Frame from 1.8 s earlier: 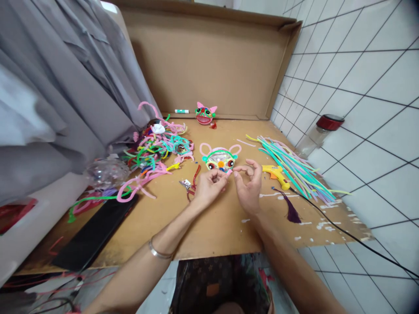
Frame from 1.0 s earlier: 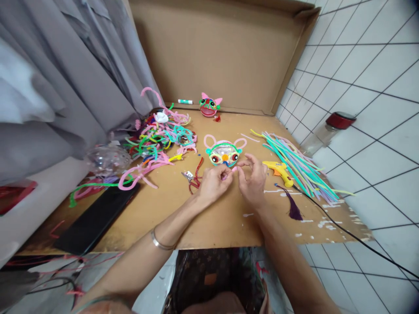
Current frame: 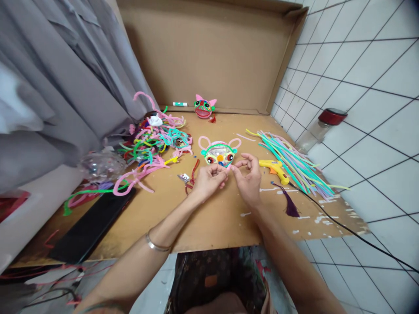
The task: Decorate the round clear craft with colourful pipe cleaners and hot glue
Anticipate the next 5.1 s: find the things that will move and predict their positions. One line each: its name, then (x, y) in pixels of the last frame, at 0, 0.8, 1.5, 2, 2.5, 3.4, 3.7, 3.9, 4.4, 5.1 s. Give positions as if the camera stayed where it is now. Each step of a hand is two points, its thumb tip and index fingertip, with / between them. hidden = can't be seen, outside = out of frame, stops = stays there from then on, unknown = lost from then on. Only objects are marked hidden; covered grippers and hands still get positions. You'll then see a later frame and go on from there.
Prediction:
folded pink pipe cleaner strip: (221, 174) (221, 175) (222, 175) (222, 176) (221, 177) (216, 183) (215, 180) (215, 174) stops
left hand: (233, 170)/(226, 176) (232, 171)/(226, 175) (232, 172)/(226, 176) (231, 173)/(226, 178) (229, 173)/(224, 181) (232, 170)/(225, 175) (227, 164)/(221, 169) (218, 157)/(215, 162) stops
right hand: (233, 166)/(242, 156) (240, 162)/(244, 164) (240, 162)/(238, 167) (238, 165)/(240, 162) (234, 167)/(237, 163) (243, 161)/(244, 161) (232, 166)/(233, 170) (230, 168)/(231, 171) (219, 173)/(220, 187) (215, 178)/(215, 188)

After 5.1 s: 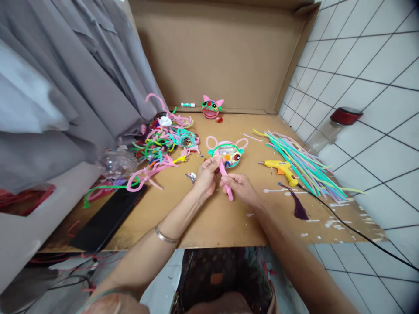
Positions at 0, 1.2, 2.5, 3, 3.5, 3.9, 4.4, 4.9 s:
folded pink pipe cleaner strip: (224, 176) (219, 165) (225, 157) (222, 159) (219, 160) (220, 162) (229, 165) (240, 178)
left hand: (222, 156)/(221, 163) (211, 147)/(209, 154) (230, 160)/(229, 169) (205, 142)/(209, 146) (208, 144)/(209, 149) (213, 147)/(211, 147) (225, 156)/(221, 159) (229, 159)/(225, 162)
right hand: (222, 177)/(222, 187) (225, 176)/(223, 182) (228, 174)/(225, 179) (228, 175)/(226, 180) (225, 178)/(225, 183) (225, 179)/(225, 183) (226, 176)/(229, 164) (235, 167)/(229, 172)

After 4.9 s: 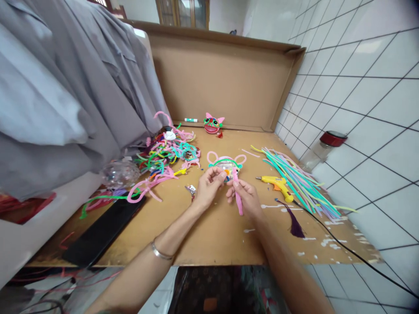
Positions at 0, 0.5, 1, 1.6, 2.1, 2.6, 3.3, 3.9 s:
folded pink pipe cleaner strip: (238, 193) (234, 197) (233, 197) (235, 198) (233, 199) (233, 200) (217, 180) (213, 178)
left hand: (227, 174)/(224, 177) (230, 176)/(229, 180) (229, 173)/(230, 176) (231, 176)/(232, 176) (227, 174)/(227, 183) (226, 174)/(230, 181) (211, 161)/(214, 172) (201, 156)/(206, 164)
right hand: (234, 182)/(227, 186) (228, 186)/(223, 192) (227, 187)/(222, 193) (227, 187)/(223, 194) (225, 190)/(221, 196) (225, 191)/(221, 197) (221, 194)/(217, 200) (224, 191)/(218, 198)

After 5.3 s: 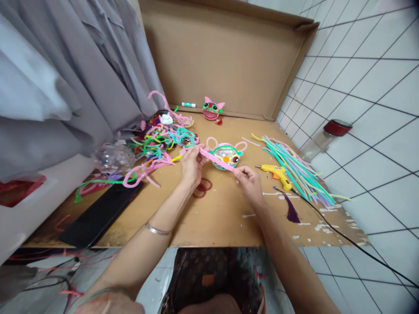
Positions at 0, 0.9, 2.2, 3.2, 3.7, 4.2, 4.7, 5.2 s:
folded pink pipe cleaner strip: (217, 160) (230, 176) (230, 192) (234, 195) (230, 198) stops
left hand: (199, 143)/(203, 148) (238, 174)/(240, 174) (240, 176)/(240, 183) (238, 179)/(238, 191) (235, 182)/(236, 191) (236, 179)/(238, 190) (236, 180)/(236, 190) (235, 183)/(238, 191)
right hand: (233, 170)/(235, 178) (242, 167)/(242, 175) (242, 166)/(244, 176) (242, 167)/(242, 176) stops

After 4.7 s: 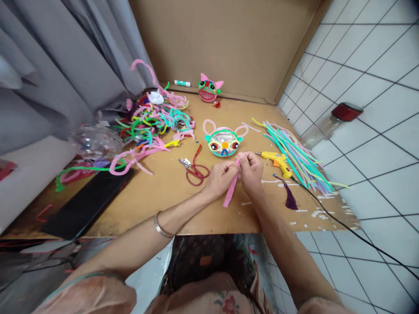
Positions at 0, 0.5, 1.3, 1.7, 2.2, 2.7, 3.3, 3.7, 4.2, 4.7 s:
folded pink pipe cleaner strip: (232, 185) (230, 185) (231, 172) (244, 152) (245, 151) (238, 149) (238, 148) (237, 147) (238, 147) (232, 149)
left hand: (236, 168)/(236, 178) (235, 170)/(237, 179) (236, 154)/(242, 168) (221, 138)/(229, 155) (231, 150)/(226, 156) (217, 144)/(212, 155) (223, 142)/(217, 151) (221, 144)/(217, 142) (219, 146)/(216, 151) (214, 145)/(209, 150)
right hand: (240, 154)/(240, 164) (239, 154)/(240, 164) (244, 152)/(242, 156) (263, 144)/(265, 151) (264, 144)/(264, 152) (261, 145)/(263, 156) (260, 144)/(261, 152) (258, 147)/(259, 145) (259, 146)/(261, 146) (254, 150)/(254, 150)

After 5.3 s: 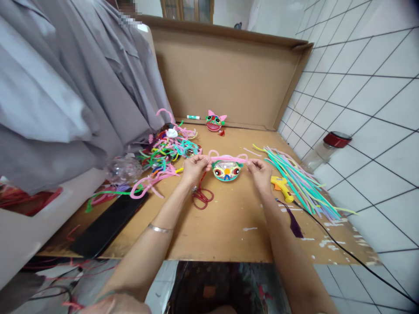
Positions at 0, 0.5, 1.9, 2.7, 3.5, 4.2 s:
folded pink pipe cleaner strip: (228, 159) (228, 158) (238, 161) (225, 173) (227, 163) (228, 155)
left hand: (214, 158)/(209, 161) (213, 158)/(209, 161) (220, 165)/(216, 170) (219, 167)/(218, 172) (209, 162)/(206, 169) (213, 154)/(208, 162)
right hand: (247, 162)/(247, 163) (246, 161)/(246, 163) (252, 157)/(247, 161) (230, 176)/(230, 183) (248, 164)/(247, 168) (248, 158)/(246, 158)

